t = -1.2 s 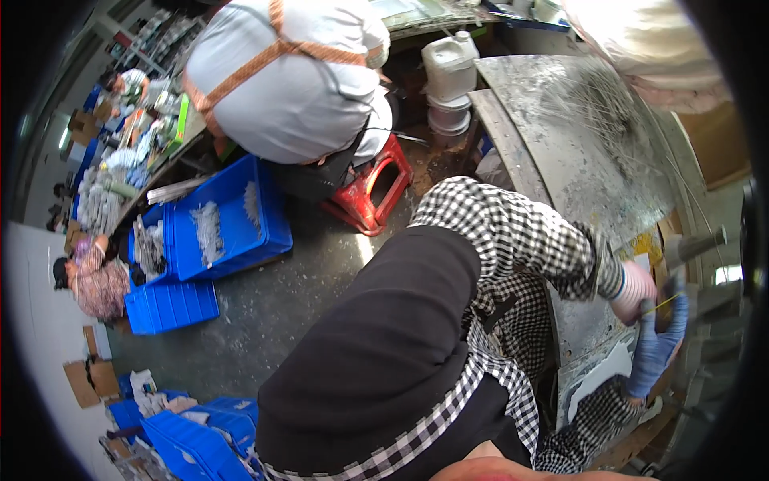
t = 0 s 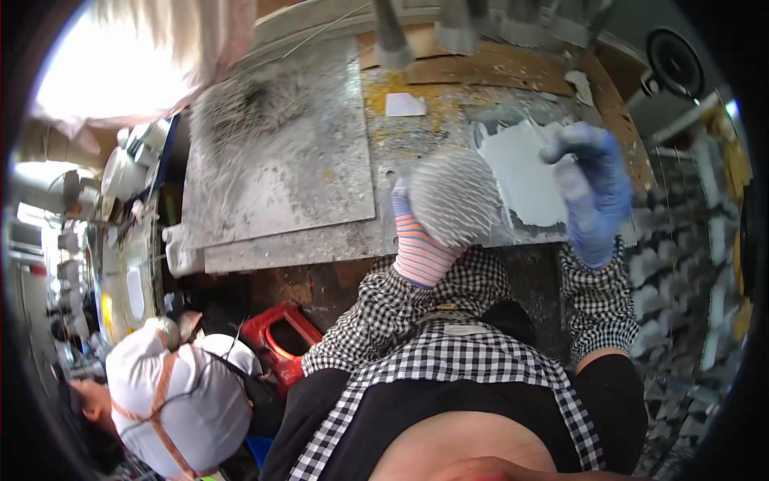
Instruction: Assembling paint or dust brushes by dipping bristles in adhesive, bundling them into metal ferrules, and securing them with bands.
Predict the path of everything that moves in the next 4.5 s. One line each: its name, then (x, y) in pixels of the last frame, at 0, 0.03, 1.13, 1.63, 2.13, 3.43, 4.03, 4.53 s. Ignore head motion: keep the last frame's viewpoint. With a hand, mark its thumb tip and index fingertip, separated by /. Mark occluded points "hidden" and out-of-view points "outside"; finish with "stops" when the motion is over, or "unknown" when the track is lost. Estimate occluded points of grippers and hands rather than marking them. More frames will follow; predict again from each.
yellow-banded bundle of wire brushes: (453, 197) (443, 190) (426, 181) (395, 183) (281, 232) (290, 236) (295, 225) (295, 225)
left hand: (417, 175)/(463, 172) (418, 179)/(460, 173) (380, 189)/(407, 167) (339, 182)/(378, 157) (298, 238)/(278, 231) (235, 142)/(223, 108) (241, 150)/(232, 123) (233, 156)/(231, 133)
right hand: (562, 171)/(574, 133) (556, 175)/(565, 142) (523, 201)/(521, 188) (477, 360)/(487, 324) (559, 322)/(565, 293) (306, 186)/(297, 176) (244, 107)/(238, 104) (234, 122)/(229, 115)

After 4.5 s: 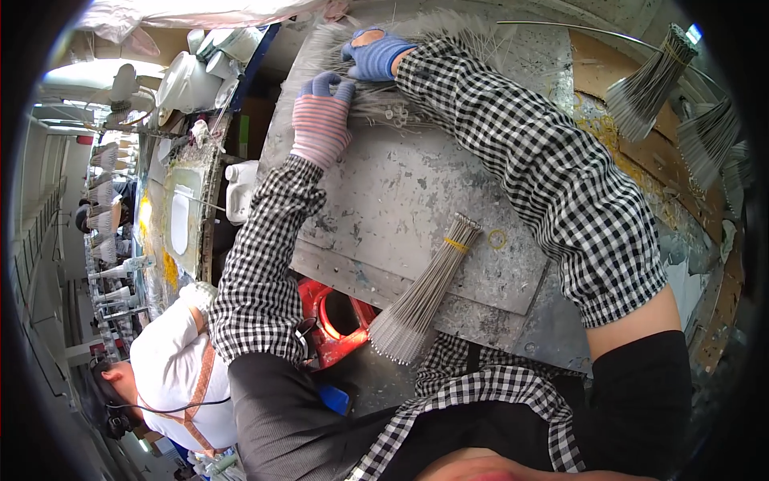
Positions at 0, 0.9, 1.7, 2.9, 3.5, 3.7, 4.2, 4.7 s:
large unbanded bunch of wire brushes: (356, 106) (333, 168) (328, 184) (318, 350) (510, 397) (510, 400) (515, 401) (518, 371)
left hand: (341, 118)/(346, 85) (339, 179)/(349, 146) (340, 196)/(342, 165) (379, 398)/(369, 268) (513, 413)/(539, 376) (515, 413)/(538, 377) (519, 417)/(547, 381) (524, 345)/(555, 317)
right hand: (352, 67)/(344, 53) (359, 113)/(352, 107) (361, 105)/(361, 101) unknown

